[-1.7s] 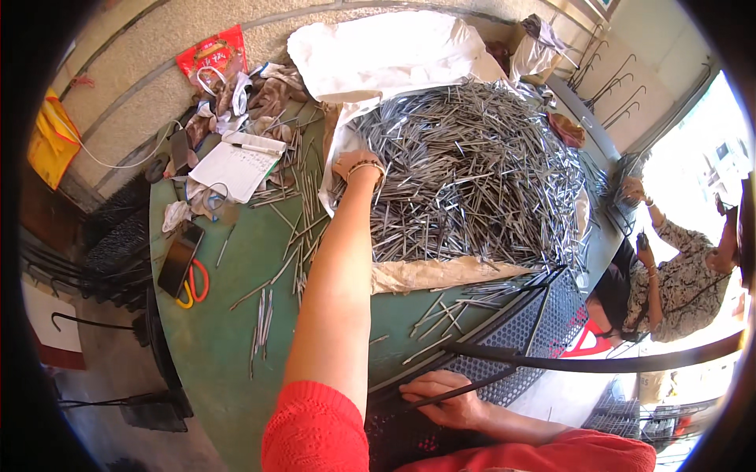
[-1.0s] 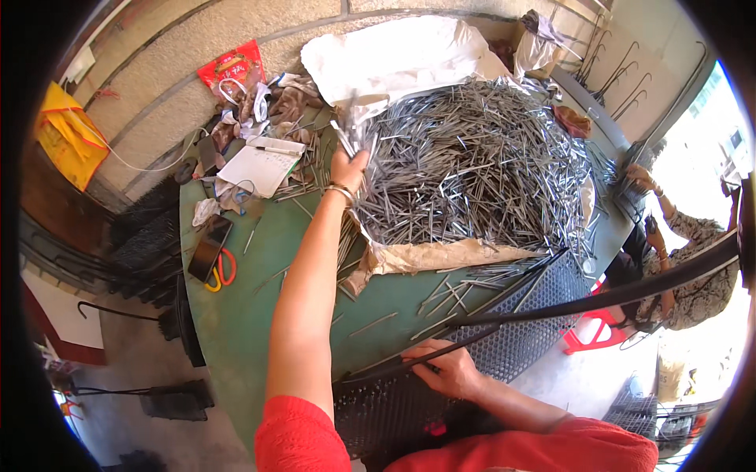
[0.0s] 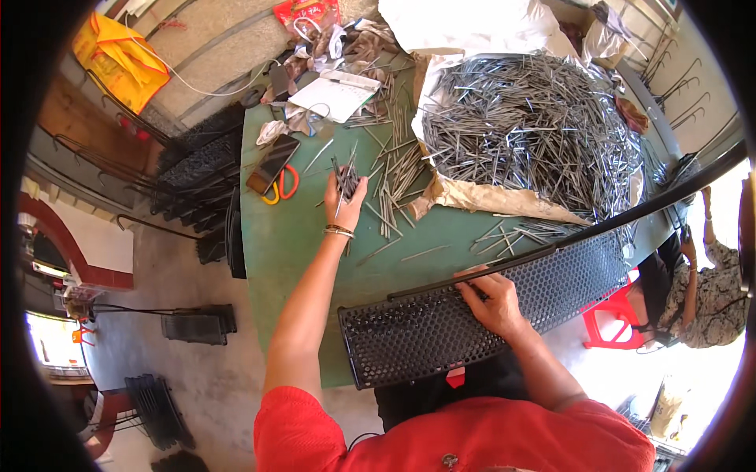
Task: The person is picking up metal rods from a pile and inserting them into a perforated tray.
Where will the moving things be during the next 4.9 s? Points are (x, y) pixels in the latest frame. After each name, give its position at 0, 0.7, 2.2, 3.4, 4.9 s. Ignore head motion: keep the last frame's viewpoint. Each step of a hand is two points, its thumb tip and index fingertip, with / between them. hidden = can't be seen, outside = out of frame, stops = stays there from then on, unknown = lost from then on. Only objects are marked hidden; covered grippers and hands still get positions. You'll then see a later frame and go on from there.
bundle of metal rods: (346, 182) (323, 219) (456, 389) (406, 414) (434, 390)
left hand: (362, 179)/(352, 175) (347, 191)/(346, 176) (478, 388)/(480, 364) (424, 417)/(418, 377) (448, 389)/(444, 355)
right hand: (463, 287)/(461, 278) (455, 303)/(444, 279) (476, 274)/(482, 263) (463, 322)/(461, 314) (476, 290)/(476, 283)

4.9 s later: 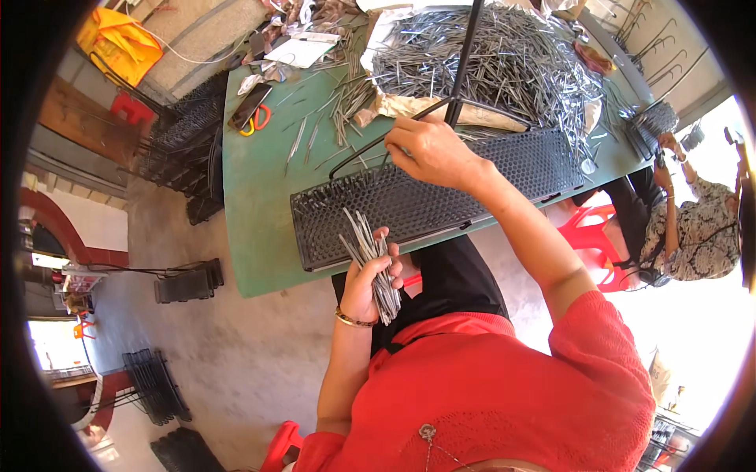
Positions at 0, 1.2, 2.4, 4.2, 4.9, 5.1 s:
bundle of metal rods: (374, 267) (384, 271) (395, 271) (399, 266) (376, 269) (386, 257)
left hand: (387, 262)/(384, 232) (405, 280)/(405, 241) (413, 276)/(411, 244) (417, 268)/(418, 236) (395, 272)/(393, 230) (400, 262)/(399, 218)
right hand: (397, 150)/(397, 145) (368, 196)/(375, 194) (395, 155)/(395, 147) (404, 145)/(401, 148) (392, 180)/(390, 177) (414, 208)/(399, 236)

